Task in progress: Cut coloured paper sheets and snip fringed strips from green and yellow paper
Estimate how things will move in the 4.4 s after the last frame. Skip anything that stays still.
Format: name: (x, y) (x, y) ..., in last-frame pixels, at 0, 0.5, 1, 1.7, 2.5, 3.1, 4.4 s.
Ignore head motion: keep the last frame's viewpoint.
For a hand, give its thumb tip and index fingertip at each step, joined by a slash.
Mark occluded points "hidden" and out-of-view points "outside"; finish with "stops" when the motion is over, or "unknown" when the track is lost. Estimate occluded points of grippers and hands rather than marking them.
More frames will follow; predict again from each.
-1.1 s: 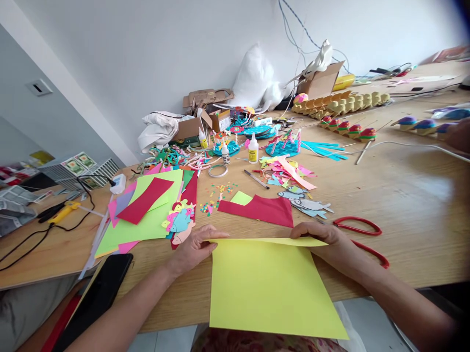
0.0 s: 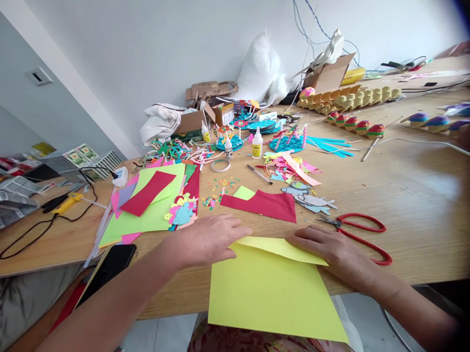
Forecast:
left hand: (236, 254)/(257, 235) (240, 262)/(261, 248) (249, 271)/(262, 250) (264, 295)/(262, 254) (264, 292)/(262, 252) (262, 292)/(262, 252) (256, 286)/(249, 246)
right hand: (305, 245)/(284, 242) (334, 258)/(298, 239) (278, 269)/(256, 246) (273, 274)/(260, 245) (265, 277)/(251, 246) (270, 276)/(258, 244) (278, 272)/(269, 241)

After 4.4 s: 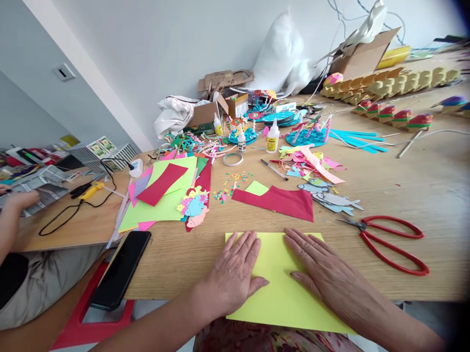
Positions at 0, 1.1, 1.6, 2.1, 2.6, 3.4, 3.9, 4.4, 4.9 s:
yellow paper sheet: (281, 278) (286, 283) (278, 280) (255, 272) (264, 250) (263, 236) (263, 240) (261, 242) (265, 243)
left hand: (268, 281)/(261, 242) (240, 242)/(237, 237) (237, 228)/(234, 228) (255, 198)/(242, 208) (302, 246)/(304, 217) (272, 288)/(284, 265) (263, 308)/(271, 279) (223, 304)/(243, 293) (230, 305)/(245, 283)
right hand: (290, 270)/(282, 239) (288, 245)/(277, 234) (285, 236)/(289, 246) unknown

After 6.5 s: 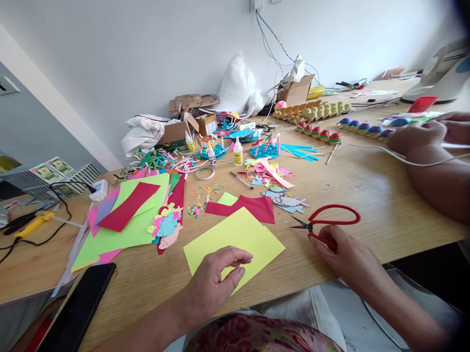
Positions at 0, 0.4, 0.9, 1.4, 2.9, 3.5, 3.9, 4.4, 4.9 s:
yellow paper sheet: (234, 246) (234, 246) (234, 246) (233, 255) (233, 255) (233, 255) (233, 254) (234, 252) (239, 258)
red-handled scissors: (326, 229) (297, 244) (304, 258) (332, 253) (318, 237) (298, 233) (292, 230) (300, 230) (307, 257)
left hand: (243, 270)/(253, 262) (277, 251)/(278, 244) (286, 254)/(286, 254) (261, 236)/(262, 223) (263, 232)/(264, 225) (267, 251)/(259, 231) (267, 249)/(259, 229) (259, 236)/(261, 237) (266, 242)/(266, 245)
right hand: (311, 238)/(319, 243) (281, 250)/(278, 255) (287, 253)/(282, 266) (312, 254)/(324, 276) (311, 236)/(300, 227) (290, 227)/(278, 223) (284, 224)/(274, 222) (291, 230)/(281, 224) (302, 258)/(296, 255)

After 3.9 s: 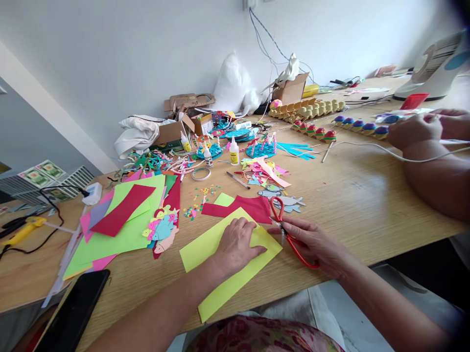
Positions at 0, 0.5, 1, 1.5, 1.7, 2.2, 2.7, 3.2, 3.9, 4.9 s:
red-handled scissors: (289, 231) (296, 230) (304, 257) (297, 260) (295, 259) (292, 258) (292, 261) (295, 265) (296, 270) (293, 271)
left hand: (265, 250)/(257, 230) (257, 237)/(259, 238) (264, 244)/(263, 247) (262, 243)/(265, 238) (262, 254)/(270, 249) (265, 289)/(272, 260) unknown
right hand: (281, 224)/(271, 223) (288, 230)/(278, 225) (300, 258)/(294, 255) (293, 259)/(309, 278) (291, 260)/(306, 277) (290, 262)/(301, 277) (292, 265)/(304, 282) (295, 270)/(307, 286) (302, 280)/(307, 291) (298, 281)/(298, 292)

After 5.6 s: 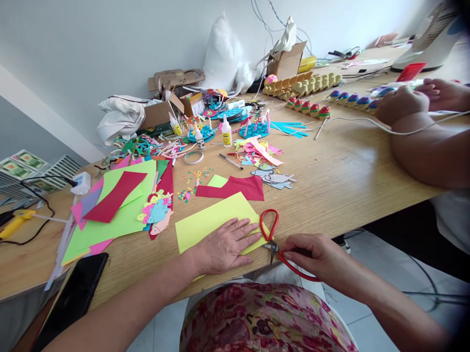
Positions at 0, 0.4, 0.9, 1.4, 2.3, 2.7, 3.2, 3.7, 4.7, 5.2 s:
red-handled scissors: (281, 244) (280, 248) (275, 250) (270, 248) (263, 253) (264, 256) (262, 259) (257, 262) (252, 263) (252, 268)
right hand: (282, 252)/(285, 263) (279, 254)/(282, 265) (275, 257)/(276, 268) (270, 255)/(272, 266) (265, 261)/(265, 271) (264, 264)/(267, 276) (263, 266)/(268, 280) (259, 269)/(266, 284) (253, 272)/(257, 286) (253, 277)/(261, 292)

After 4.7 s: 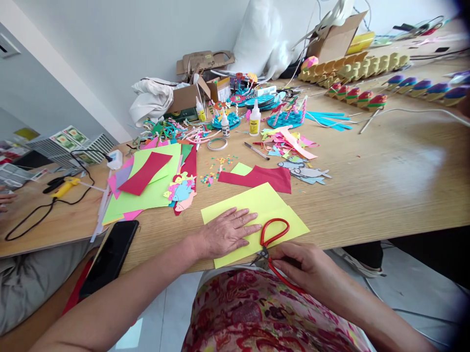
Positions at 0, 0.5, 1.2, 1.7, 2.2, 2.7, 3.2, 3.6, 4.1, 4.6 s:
red-handled scissors: (275, 251) (275, 256) (272, 262) (265, 268) (259, 269) (252, 274) (328, 255) (354, 213) stops
left hand: (248, 244)/(260, 228) (252, 244)/(262, 227) (254, 241)/(264, 226) (252, 237)/(261, 223) (251, 235)/(261, 223) (251, 235)/(262, 223) (251, 236)/(259, 217) (248, 270)/(257, 234) (241, 249)/(247, 252) (232, 239)/(235, 245)
right hand: (276, 260)/(279, 273) (276, 264)/(283, 279) (272, 268)/(278, 283) (265, 273)/(269, 288) (257, 276)/(260, 289) (250, 278)/(252, 293) (323, 266)/(318, 267) (342, 215)/(340, 218) (333, 215)/(327, 213) (298, 235)/(287, 237)

